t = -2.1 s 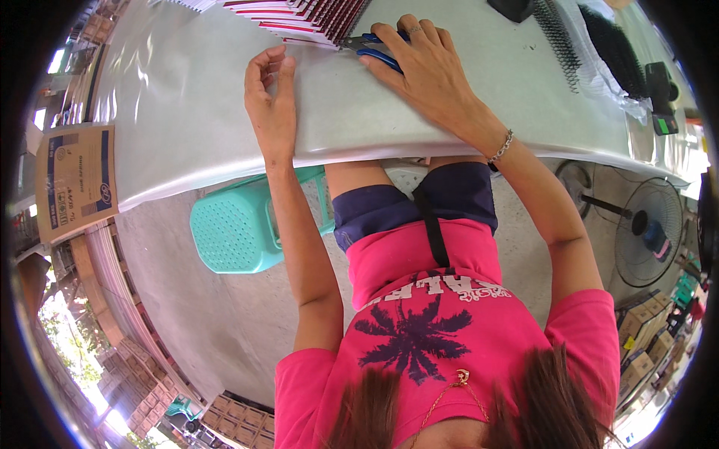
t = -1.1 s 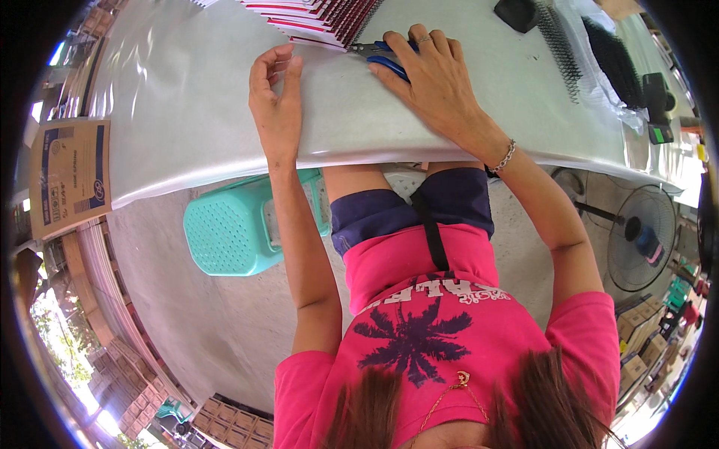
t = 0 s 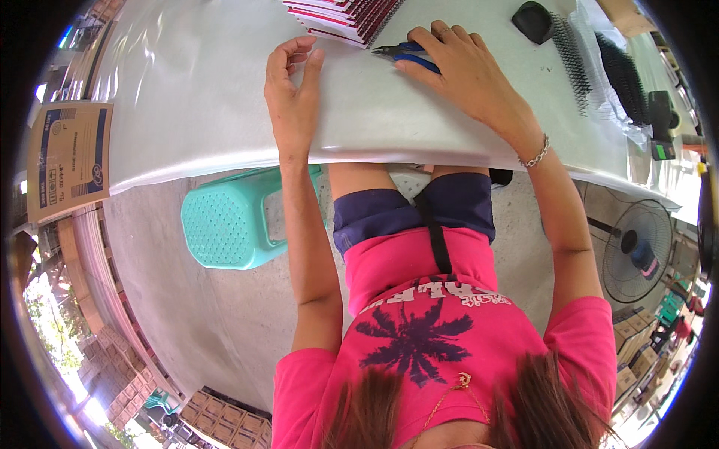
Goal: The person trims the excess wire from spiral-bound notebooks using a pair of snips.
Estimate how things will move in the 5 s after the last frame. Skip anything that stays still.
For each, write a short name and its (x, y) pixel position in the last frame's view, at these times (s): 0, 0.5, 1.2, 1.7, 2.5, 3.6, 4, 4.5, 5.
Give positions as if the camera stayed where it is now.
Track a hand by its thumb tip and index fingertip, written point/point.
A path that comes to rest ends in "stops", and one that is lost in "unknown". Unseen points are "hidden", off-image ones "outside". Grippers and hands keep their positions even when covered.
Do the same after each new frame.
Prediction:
blue-handled snips: (407, 54) (401, 54) (413, 50) (505, 23) (505, 23) (505, 23) (482, 18) hidden hidden
stack of red spiral notebooks: (345, 17) (345, 17) (345, 17) outside outside outside hidden hidden hidden
left hand: (319, 52)/(311, 43) (319, 53)/(309, 44) (319, 53)/(310, 44) (366, 57)/(315, 41) (364, 54)/(318, 48) (287, 23)/(285, 11) (193, 6)/outside unknown
right hand: (402, 68)/(415, 38) (399, 69)/(411, 43) (386, 41)/(415, 54) outside outside (379, 64)/(372, 55) (461, 48)/(476, 14) unknown

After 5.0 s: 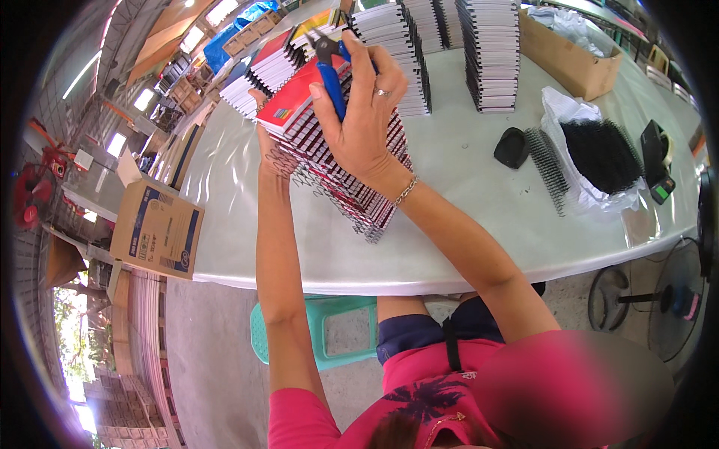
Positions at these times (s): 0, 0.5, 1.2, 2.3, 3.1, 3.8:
blue-handled snips: (330, 67) (360, 82) (331, 134) (330, 144) (330, 151) (333, 157)
left hand: (246, 91)/(302, 82) (221, 143)/(247, 112) (287, 143)/(280, 130) (259, 149)/(269, 135) (282, 149)/(287, 144) (298, 154)/(292, 145)
right hand: (309, 92)/(345, 40) (345, 122)/(357, 57) (341, 151)/(347, 103) (343, 152)/(343, 111) (340, 158)/(355, 129) (350, 160)/(357, 120)

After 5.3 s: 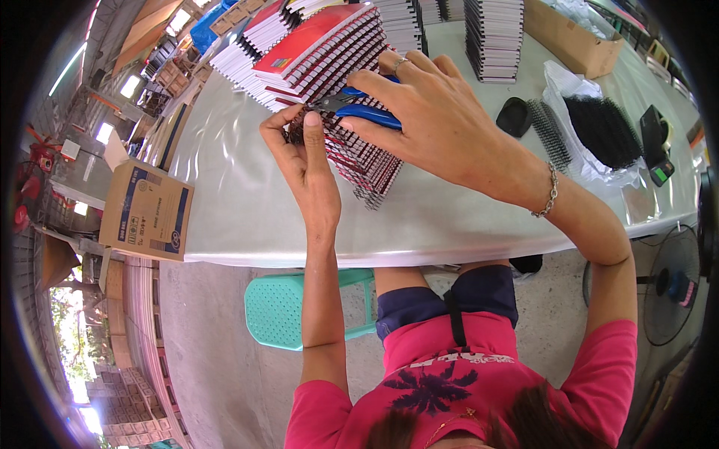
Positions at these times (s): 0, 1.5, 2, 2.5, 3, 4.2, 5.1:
blue-handled snips: (353, 106) (374, 113) (358, 118) (378, 115) (377, 121) (386, 130) (385, 136)
bunch of black wire offcuts: (294, 130) (302, 145) (305, 144) (314, 151) (313, 151) (326, 158) (329, 163)
left hand: (308, 113)/(298, 108) (311, 125)/(299, 118) (316, 125)/(311, 122) (328, 128)/(318, 126) (321, 130)/(319, 129) (335, 139)/(325, 132) (335, 145)/(327, 139)
right hand: (352, 124)/(361, 85) (376, 133)/(381, 92) (361, 136)/(372, 107) (379, 136)/(384, 98) (375, 140)/(389, 117) (385, 150)/(393, 115) (386, 156)/(389, 120)

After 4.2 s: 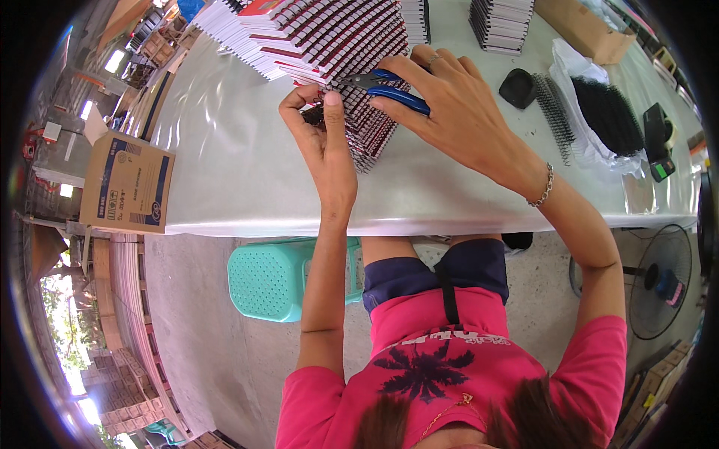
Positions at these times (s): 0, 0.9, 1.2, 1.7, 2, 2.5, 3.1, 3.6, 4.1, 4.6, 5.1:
blue-handled snips: (383, 85) (382, 92) (375, 93) (387, 95) (380, 98) (391, 103) (394, 108) (383, 112) (395, 116) (385, 120) (388, 123)
bunch of black wire offcuts: (313, 114) (317, 120) (318, 119) (309, 124) (322, 121) (318, 130) (322, 132) (333, 134) (324, 138) (332, 138) (330, 141)
left hand: (325, 94)/(314, 87) (324, 100)/(316, 94) (331, 101)/(324, 96) (317, 104)/(312, 98) (340, 105)/(327, 96) (323, 109)/(320, 100) (332, 113)/(324, 103) (346, 121)/(336, 109) (332, 123)/(326, 112) (349, 123)/(338, 118) (343, 128)/(327, 121)
right hand: (381, 107)/(391, 70) (382, 114)/(387, 75) (378, 111)/(383, 79) (386, 113)/(395, 82) (380, 116)/(389, 84) (389, 121)/(397, 88) (385, 127)/(400, 103) (381, 129)/(392, 102) (391, 135)/(400, 102) (385, 133)/(395, 113) (387, 141)/(395, 109)

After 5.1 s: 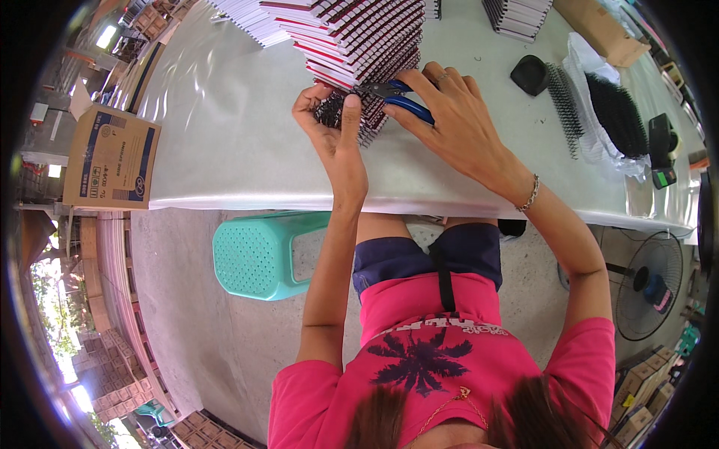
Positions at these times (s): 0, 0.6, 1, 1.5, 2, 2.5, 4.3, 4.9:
blue-handled snips: (394, 94) (397, 96) (392, 96) (407, 101) (395, 99) stops
left hand: (345, 97)/(327, 88) (347, 98)/(331, 90) (352, 100)/(342, 93) (336, 101)/(328, 94) (356, 104)/(343, 96) unknown
right hand: (392, 113)/(403, 80) (393, 116)/(406, 80) (388, 113)/(402, 89) (401, 118)/(416, 91) (391, 118)/(403, 85) stops

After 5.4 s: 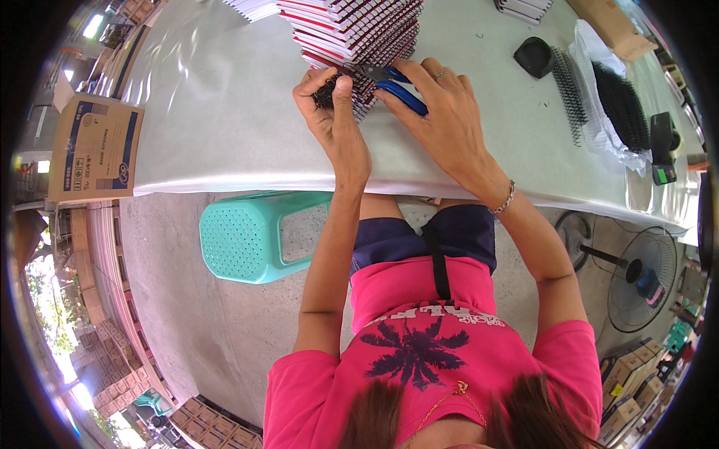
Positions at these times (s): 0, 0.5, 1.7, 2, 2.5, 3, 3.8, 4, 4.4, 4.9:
blue-handled snips: (390, 81) (396, 84) (391, 84) (397, 85) (395, 90) (395, 87) (400, 95) (391, 94) stops
bunch of black wire offcuts: (325, 94) (316, 97) (333, 96) (328, 99) (336, 99) (333, 100) (326, 103) (333, 104) (333, 104) (339, 106)
left hand: (339, 81)/(327, 73) (321, 83)/(319, 73) (353, 83)/(343, 75) (341, 82)/(337, 76) (354, 89)/(338, 75) (351, 90)/(340, 78) (341, 90)/(327, 79) (358, 91)/(337, 81) (352, 91)/(339, 83) (363, 95)/(343, 87)
right hand: (381, 97)/(399, 67) (384, 99)/(398, 74) (383, 98)/(399, 69) (386, 98)/(403, 82) (384, 108)/(402, 74) (384, 104)/(402, 71) (389, 110)/(407, 83) (382, 112)/(399, 80) (383, 111)/(399, 92) (384, 113)/(400, 82)

